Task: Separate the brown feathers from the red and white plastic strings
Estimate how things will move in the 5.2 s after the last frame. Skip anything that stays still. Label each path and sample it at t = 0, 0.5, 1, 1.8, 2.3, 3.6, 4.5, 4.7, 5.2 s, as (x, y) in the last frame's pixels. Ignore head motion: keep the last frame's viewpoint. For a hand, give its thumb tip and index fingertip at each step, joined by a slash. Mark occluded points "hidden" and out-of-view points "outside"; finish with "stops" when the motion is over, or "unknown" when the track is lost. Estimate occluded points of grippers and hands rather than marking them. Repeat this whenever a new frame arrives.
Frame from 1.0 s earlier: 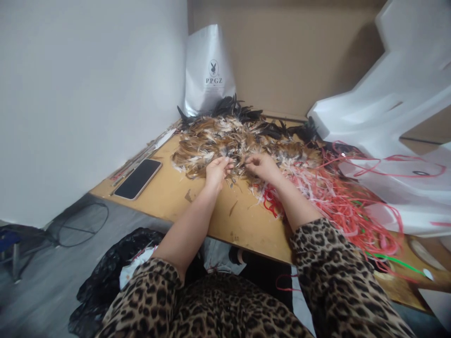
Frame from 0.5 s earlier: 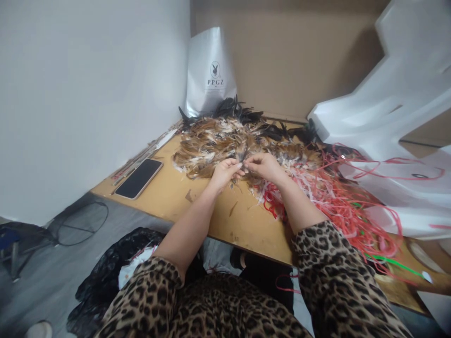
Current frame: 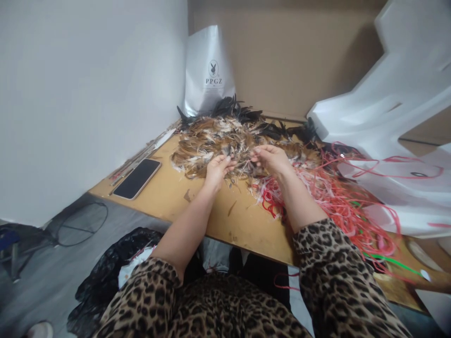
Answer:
small bunch of brown feathers: (230, 158) (233, 159) (238, 162) (233, 159) (230, 160) (236, 162) (234, 160) (229, 159) (223, 157)
brown feather: hidden hidden hidden hidden (249, 159) (238, 157) hidden hidden hidden
left hand: (232, 158)/(229, 159) (234, 158)/(231, 160) (239, 164)/(236, 165) (234, 158)/(231, 160) (231, 158)/(228, 160) (238, 164)/(236, 164) (236, 162)/(234, 163) (233, 159)/(230, 161) (226, 157)/(224, 158)
right hand: (254, 150)/(255, 151) (250, 152)/(250, 151) (258, 143)/(258, 144) (257, 179)/(261, 181) (255, 159)/(252, 158) (237, 161)/(243, 163) (243, 158)/(245, 159) (249, 161)/(249, 162) (241, 168)/(240, 166)

